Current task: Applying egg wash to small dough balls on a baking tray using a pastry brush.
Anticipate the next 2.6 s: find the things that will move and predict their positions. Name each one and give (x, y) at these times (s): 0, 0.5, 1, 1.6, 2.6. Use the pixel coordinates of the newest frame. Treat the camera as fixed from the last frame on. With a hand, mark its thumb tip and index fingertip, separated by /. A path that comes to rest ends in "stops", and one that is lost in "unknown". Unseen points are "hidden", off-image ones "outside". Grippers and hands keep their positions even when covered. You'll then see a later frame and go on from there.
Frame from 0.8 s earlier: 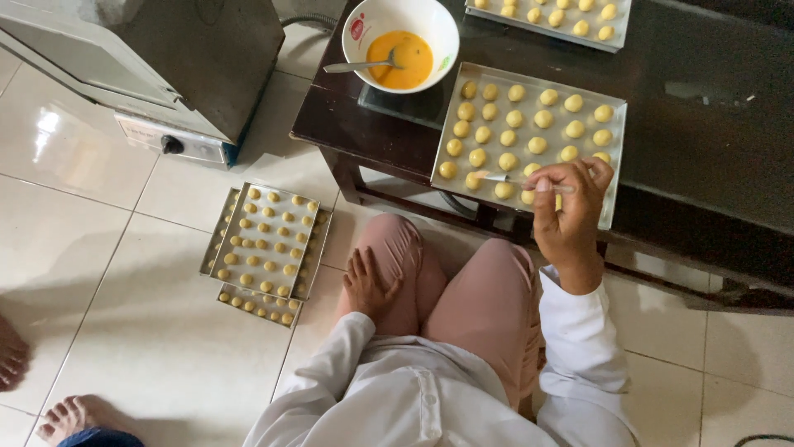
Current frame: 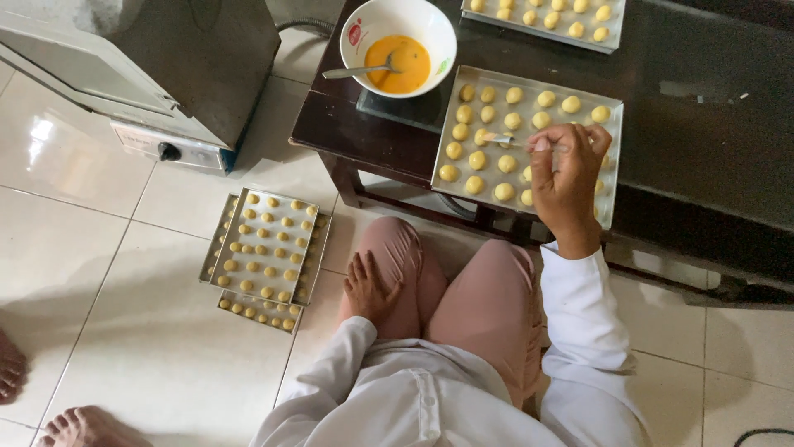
small pastry brush: (528, 143) (529, 133) (537, 114) (525, 140) (440, 66)
right hand: (538, 137)/(532, 144) (550, 118)/(542, 133) (564, 98)/(556, 105) (533, 134)/(529, 137) (444, 49)/(443, 52)

